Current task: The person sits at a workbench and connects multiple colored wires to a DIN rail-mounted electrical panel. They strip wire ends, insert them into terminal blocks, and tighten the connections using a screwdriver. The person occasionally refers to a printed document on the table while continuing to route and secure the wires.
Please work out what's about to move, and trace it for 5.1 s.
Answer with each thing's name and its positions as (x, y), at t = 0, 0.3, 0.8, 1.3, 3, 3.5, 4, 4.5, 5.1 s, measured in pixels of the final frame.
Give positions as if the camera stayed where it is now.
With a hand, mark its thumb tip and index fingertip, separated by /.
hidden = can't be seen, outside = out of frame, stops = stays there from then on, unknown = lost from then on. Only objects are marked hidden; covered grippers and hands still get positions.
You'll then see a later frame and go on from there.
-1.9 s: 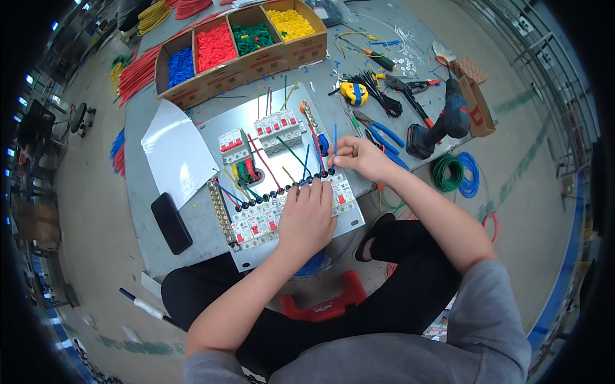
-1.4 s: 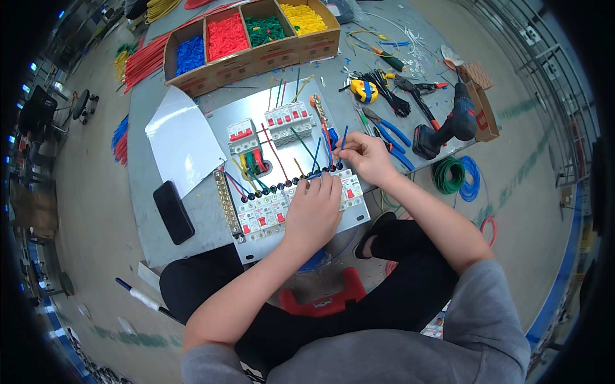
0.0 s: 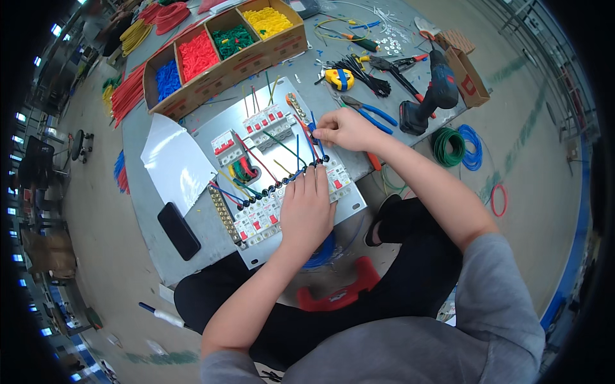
short blue wire: (297, 174) (297, 174) (301, 173) (304, 173) (304, 177) (301, 186) (307, 189) stops
short yellow wire: (274, 90) (274, 90) (274, 90) (274, 90) (275, 90) (283, 96) (278, 100) (272, 99) (248, 101)
left hand: (332, 203)/(321, 169) (332, 204)/(320, 167) (332, 202)/(321, 168) (334, 200)/(323, 166) (330, 197)/(323, 167) (331, 206)/(325, 177) stops
right hand: (313, 136)/(317, 136) (308, 148)/(307, 144) (308, 155)/(301, 134) (312, 149)/(304, 131) (284, 69)/(272, 69) (277, 101)/(275, 101) (276, 109)/(275, 110) (271, 107)/(270, 107) (260, 107)/(261, 107)

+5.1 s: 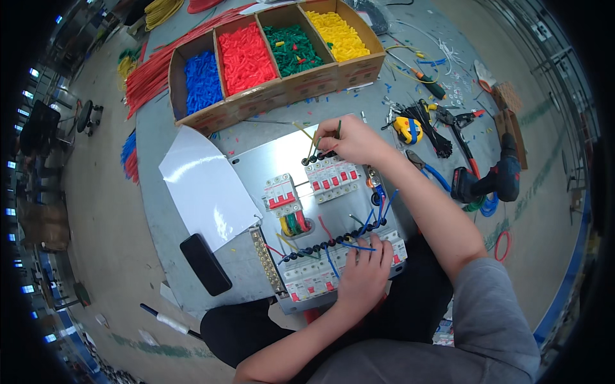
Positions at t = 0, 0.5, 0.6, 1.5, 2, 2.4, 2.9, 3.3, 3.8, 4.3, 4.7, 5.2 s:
metal electrical panel with circuit breakers: (317, 211) (317, 211) (317, 211) (317, 211) (320, 227) stops
short blue wire: (358, 247) (358, 246) (360, 245) (330, 258) (329, 259) (331, 243) (312, 235) (314, 227) (313, 225) (311, 235) (318, 226) (317, 227)
short yellow wire: (306, 133) (342, 135) (344, 132) (339, 137) stops
left hand: (377, 264)/(380, 241) (378, 262)/(380, 239) (378, 261)/(380, 239) (374, 291)/(358, 297) (286, 257)/(258, 237) (306, 239)/(291, 219) (270, 226)/(284, 208) (277, 197)/(261, 163) (307, 220)/(302, 166) (312, 199)/(298, 176) (314, 200)/(305, 190) (325, 203)/(317, 196)
right hand: (319, 145)/(317, 144) (337, 147)/(333, 144) (340, 146)/(336, 144) (377, 170)/(383, 162) (340, 260)/(337, 249) (334, 240)/(335, 239) (319, 218)/(318, 213) (315, 200)/(313, 192) (312, 198)/(314, 188) (312, 206)/(305, 198) (340, 240)/(345, 236) (336, 227)/(345, 219)

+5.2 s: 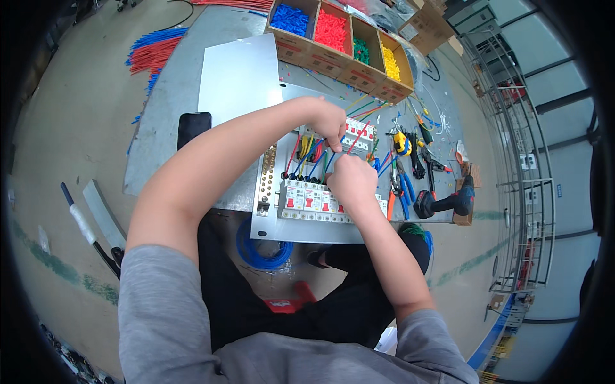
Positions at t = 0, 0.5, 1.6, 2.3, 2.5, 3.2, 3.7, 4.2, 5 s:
short blue wire: (330, 161) (331, 160) (340, 138) stops
left hand: (335, 153)/(328, 147) (337, 147)/(331, 141) (309, 164)/(305, 163) (318, 166)/(307, 166) (318, 164)/(306, 165) (322, 170)/(308, 166) (324, 167)/(305, 164) (327, 162)/(310, 148) (326, 155)/(312, 153)
right hand: (331, 179)/(341, 176) (336, 174)/(344, 173) (322, 163)/(324, 166) (325, 156)/(326, 159) (323, 155)/(325, 158) (336, 163)/(335, 169) (333, 158)/(331, 155) (333, 157)/(329, 158) (327, 156)/(321, 161)

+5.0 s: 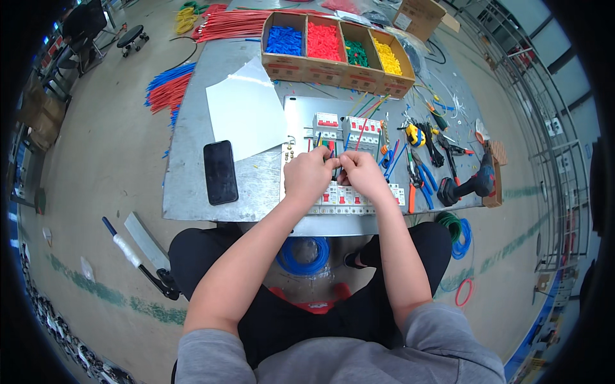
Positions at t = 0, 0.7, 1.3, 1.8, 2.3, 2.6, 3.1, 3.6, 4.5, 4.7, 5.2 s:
left hand: (336, 159)/(324, 160) (337, 184)/(330, 184) (338, 188)/(329, 186) (337, 189)/(329, 187) (337, 189)/(329, 186) (336, 191)/(328, 188) (333, 191)/(328, 184) (310, 173)/(302, 158) (319, 178)/(304, 161) (320, 177)/(304, 162) (322, 174)/(304, 161)
right hand: (338, 160)/(335, 166) (336, 166)/(338, 164) (337, 163)/(344, 161) (340, 150)/(346, 156) (341, 144)/(344, 154) (340, 166)/(343, 162) (335, 163)/(338, 159) (329, 162)/(331, 161) (327, 165)/(326, 164) (330, 159)/(330, 159) (326, 159)/(330, 164)

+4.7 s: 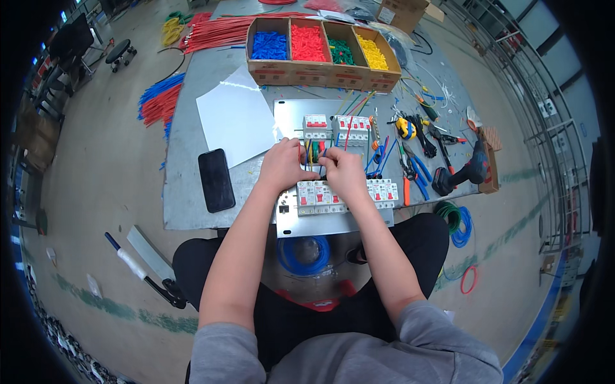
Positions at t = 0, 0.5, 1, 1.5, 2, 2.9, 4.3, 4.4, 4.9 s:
red wire: (348, 133) (348, 133) (348, 133) (348, 133) (348, 133) (349, 130) (350, 152) (349, 153) (345, 151)
left hand: (315, 178)/(298, 164) (317, 174)/(299, 163) (315, 173)/(299, 163) (310, 167)/(294, 154) (342, 175)/(335, 167) (337, 145)/(337, 158) (341, 153)/(340, 162) (341, 156)/(340, 163) (338, 166)/(336, 167)
right hand: (323, 159)/(323, 159) (319, 159)/(324, 164) (317, 157)/(324, 161) (363, 167)/(350, 163) (363, 162)/(358, 159) (352, 160)/(357, 168) (346, 141)/(343, 139) (347, 141)/(344, 139) (345, 134)/(340, 129)

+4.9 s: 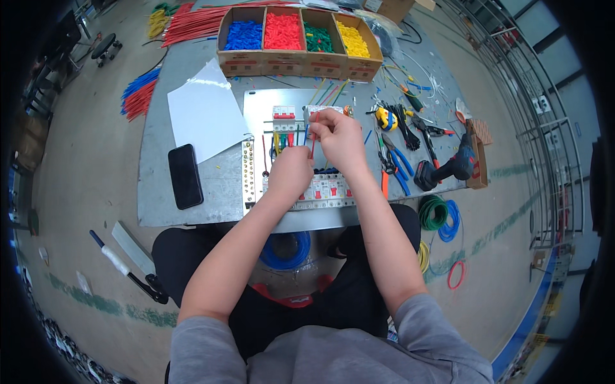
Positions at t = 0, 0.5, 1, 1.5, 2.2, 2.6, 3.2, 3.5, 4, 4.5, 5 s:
short blue wire: (306, 135) (306, 135) (306, 135) (306, 135) (306, 135) (306, 135) (306, 135) (306, 135) (317, 132) (330, 131) (330, 131)
red wire: (313, 144) (317, 134) (318, 135) (318, 127) (318, 132) (318, 131) (317, 134) (315, 123) stops
left hand: (310, 160)/(308, 161) (315, 157)/(306, 159) (328, 168)/(319, 167) (314, 156)/(311, 158) (315, 173)/(308, 163) (311, 170)/(309, 164) (317, 171)/(313, 165) (317, 157)/(314, 164) (307, 153)/(300, 158) (316, 149)/(305, 153) (323, 166)/(311, 167)
right hand: (316, 125)/(312, 121) (330, 149)/(326, 142) (353, 134)/(350, 136) (332, 157)/(325, 153) (325, 163)/(324, 160) (351, 163)/(351, 163) (322, 150)/(324, 148) (319, 138)/(321, 136) (317, 132)/(317, 137) (342, 134)/(339, 131) (330, 152)/(329, 155)

